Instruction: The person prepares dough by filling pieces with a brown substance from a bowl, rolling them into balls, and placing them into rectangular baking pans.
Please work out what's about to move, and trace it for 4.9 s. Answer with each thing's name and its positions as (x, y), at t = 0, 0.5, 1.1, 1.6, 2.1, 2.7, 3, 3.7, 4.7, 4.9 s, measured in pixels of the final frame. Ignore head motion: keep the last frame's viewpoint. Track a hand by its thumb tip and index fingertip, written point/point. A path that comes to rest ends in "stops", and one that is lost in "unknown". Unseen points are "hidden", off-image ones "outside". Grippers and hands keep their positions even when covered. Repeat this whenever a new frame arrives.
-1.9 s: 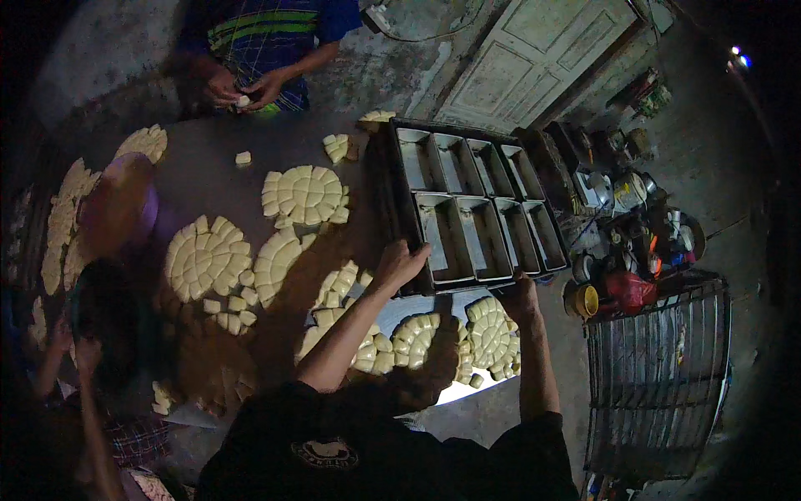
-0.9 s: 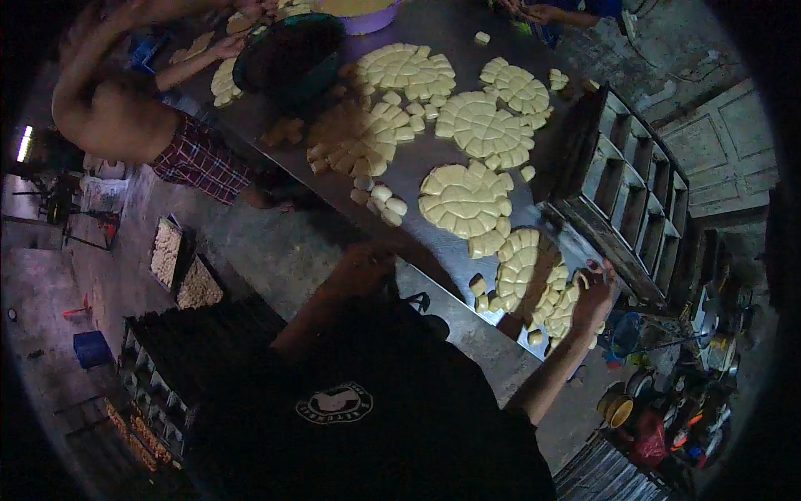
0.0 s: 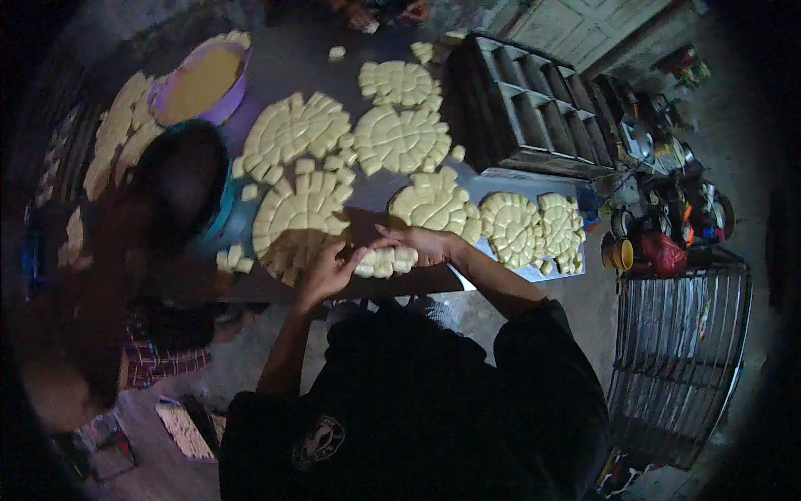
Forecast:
bunch of filled dough rolls: (384, 261) (516, 122) (506, 120) (507, 126) (515, 122) stops
small pale dough piece: hidden hidden hidden hidden hidden (372, 158) (410, 223) (334, 292) (212, 214) (197, 235)
left hand: (364, 255)/(358, 248) (434, 195)/(422, 187) (536, 144)/(523, 129) (538, 153)/(518, 141) (488, 218)/(487, 204) (383, 233)/(384, 220) (398, 233)/(399, 213) (357, 330)/(343, 298) (233, 276)/(241, 262) (205, 271)/(213, 251)
right hand: (378, 229)/(364, 256) (529, 110)/(513, 112) (497, 116)/(486, 112) (502, 135)/(492, 127) (551, 141)/(537, 125) (377, 161)/(370, 157) (427, 208)/(412, 203) (308, 298)/(292, 250) (195, 209)/(199, 209) (180, 223)/(174, 219)

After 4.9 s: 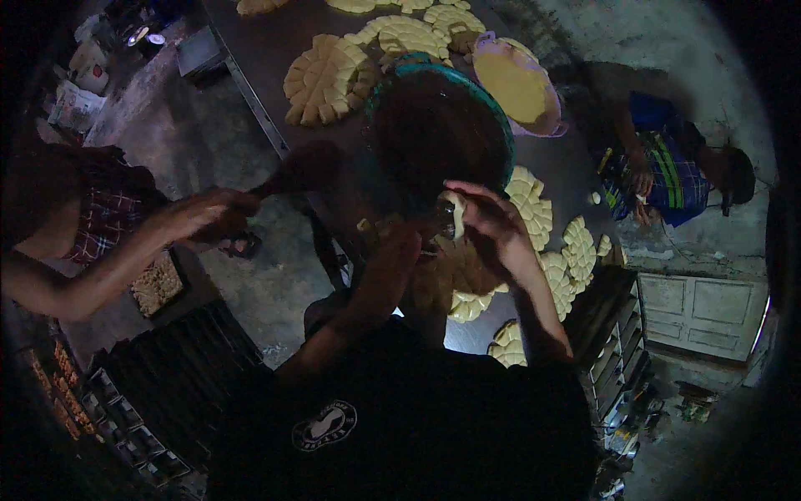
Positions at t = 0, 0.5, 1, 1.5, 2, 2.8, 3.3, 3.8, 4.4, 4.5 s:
small pale dough piece: (452, 215) (515, 354) (501, 439) (504, 440) (469, 372) (461, 344) stops
small pale dough piece: hidden hidden hidden hidden hidden (529, 366) (471, 374) (421, 173) (489, 260) (508, 293)
left hand: (418, 241)/(427, 228) (513, 380)/(521, 341) (502, 425)/(497, 417) (501, 432)/(505, 418) (459, 354)/(457, 344) (491, 370)/(496, 354) (494, 381)/(499, 352) (402, 236)/(396, 219) (455, 249)/(474, 245) (483, 297)/(491, 282)
right hand: (469, 202)/(454, 179) (507, 377)/(527, 362) (513, 453)/(517, 453) (496, 460)/(524, 441) (469, 377)/(475, 369) (529, 371)/(541, 364) (482, 358)/(511, 311) (420, 173)/(416, 166) (502, 285)/(515, 242) (502, 324)/(523, 289)

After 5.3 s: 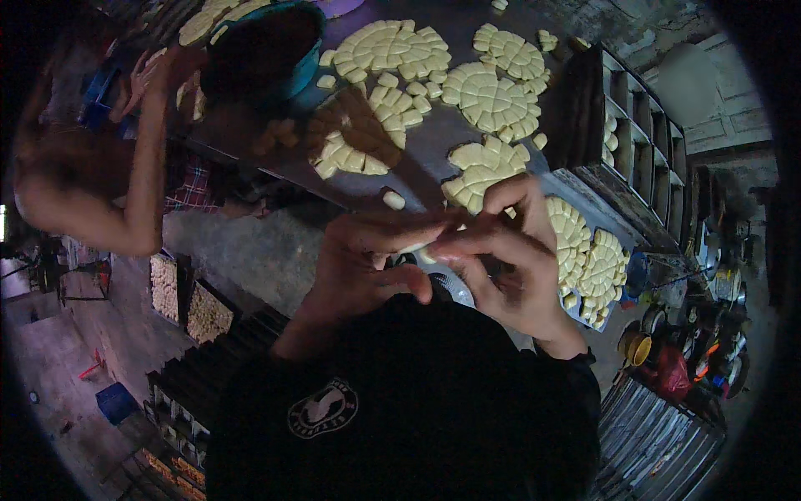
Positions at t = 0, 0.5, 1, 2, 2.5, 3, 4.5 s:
small pale dough piece: (427, 254) (378, 185) (413, 184) (394, 188) stops
small pale dough piece: hidden hidden hidden (449, 142) (255, 153) (263, 88) (418, 245)
left hand: (440, 258)/(450, 224) (369, 186)/(380, 172) (365, 176)/(373, 159) (405, 171)/(405, 139) (276, 178)/(266, 116) (274, 138)/(264, 127) (421, 240)/(432, 218)
right hand: (447, 253)/(448, 238) (367, 207)/(376, 164) (416, 194)/(419, 181) (457, 154)/(461, 120) (256, 142)/(278, 78) (270, 94)/(260, 86) (438, 248)/(437, 243)

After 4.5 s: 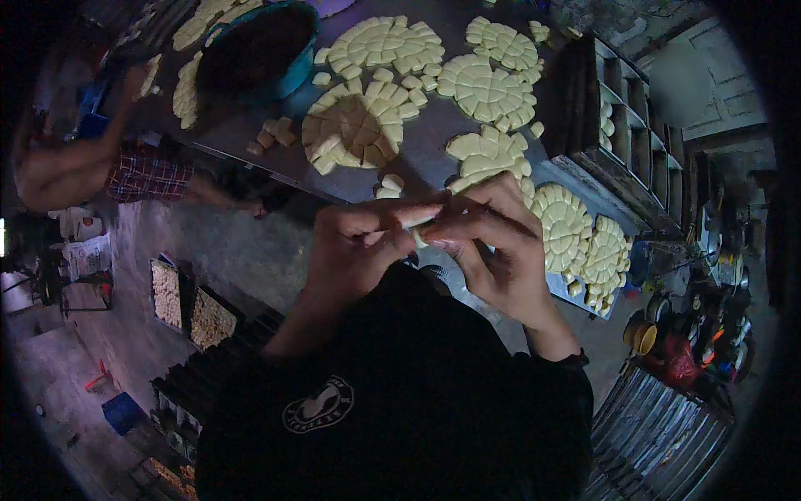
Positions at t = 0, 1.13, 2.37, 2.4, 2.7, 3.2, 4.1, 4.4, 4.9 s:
small pale dough piece: (419, 232) (409, 209) hidden hidden hidden hidden hidden hidden hidden
small pale dough piece: hidden hidden (392, 138) (372, 135) (263, 69) outside (415, 72) (465, 158) (472, 253)
left hand: (422, 227)/(433, 204) (353, 207)/(352, 181) (370, 150)/(393, 117) (345, 152)/(371, 118) (282, 66)/(283, 54) (282, 50)/(271, 35) (407, 93)/(408, 56) (451, 153)/(466, 138) (475, 245)/(492, 216)
right hand: (441, 234)/(439, 228) (417, 217)/(418, 203) (382, 139)/(400, 93) (356, 133)/(381, 82) (268, 51)/(282, 32) outside (430, 119)/(421, 63) (466, 204)/(483, 179) (498, 246)/(505, 242)

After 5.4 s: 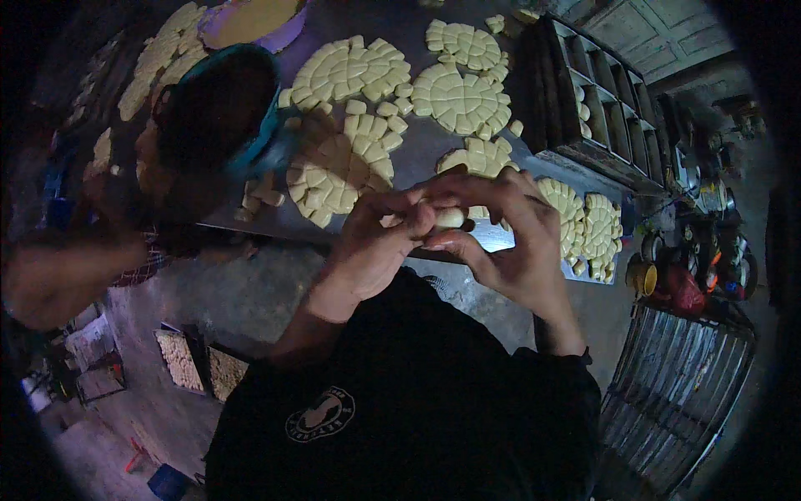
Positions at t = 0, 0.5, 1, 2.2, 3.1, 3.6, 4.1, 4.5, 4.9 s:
small pale dough piece: (447, 218) (420, 225) hidden hidden hidden (417, 222) stops
small pale dough piece: hidden hidden hidden (423, 183) (246, 17) (302, 60) (504, 176) (542, 257) (543, 293)
left hand: (422, 206)/(447, 200) (402, 240)/(406, 201) (398, 248)/(402, 210) (424, 275)/(450, 174) (257, 96)/(247, 80) (282, 77)/(320, 64) (485, 189)/(475, 149) (488, 234)/(496, 206) (508, 262)/(510, 242)
right hand: (440, 245)/(454, 186) (424, 231)/(426, 209) (411, 241)/(409, 213) (403, 185)/(412, 135) (244, 20)/(252, 16) (345, 49)/(339, 41) (507, 193)/(505, 179) (534, 276)/(539, 249) (540, 268)/(570, 226)

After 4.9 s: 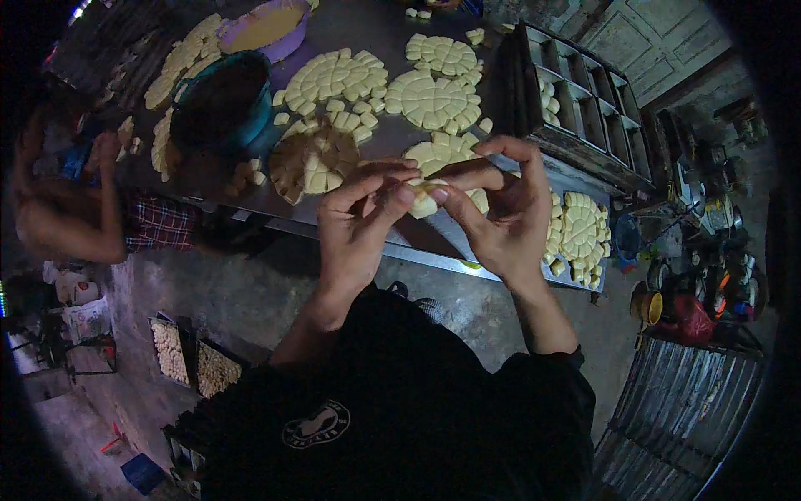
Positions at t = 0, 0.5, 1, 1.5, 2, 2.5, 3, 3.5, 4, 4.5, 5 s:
small pale dough piece: (423, 198) (302, 119) (259, 101) (284, 109) (360, 218) (391, 219) (396, 221) hidden hidden hidden hidden
small pale dough piece: (499, 242) (499, 242) (499, 242) (499, 242) (499, 242) (499, 242) (513, 252) (485, 190) (252, 130) (256, 38) (248, 47)
left hand: (407, 189)/(410, 171) (313, 121)/(320, 115) (292, 99)/(303, 94) (330, 136)/(335, 110) (354, 214)/(372, 216) (347, 195)/(353, 186) (365, 195)/(380, 186) (458, 203)/(461, 192) (301, 175)/(308, 150) (247, 113)/(241, 103) (221, 90)/(233, 82)
right hand: (441, 194)/(467, 147) (337, 126)/(342, 82) (291, 127)/(287, 109) (312, 157)/(338, 102) (351, 246)/(370, 201) (401, 226)/(406, 218) (513, 263)/(520, 258) (464, 219)/(476, 196) (293, 163)/(303, 112) (274, 41)/(265, 35) (269, 34)/(266, 34)

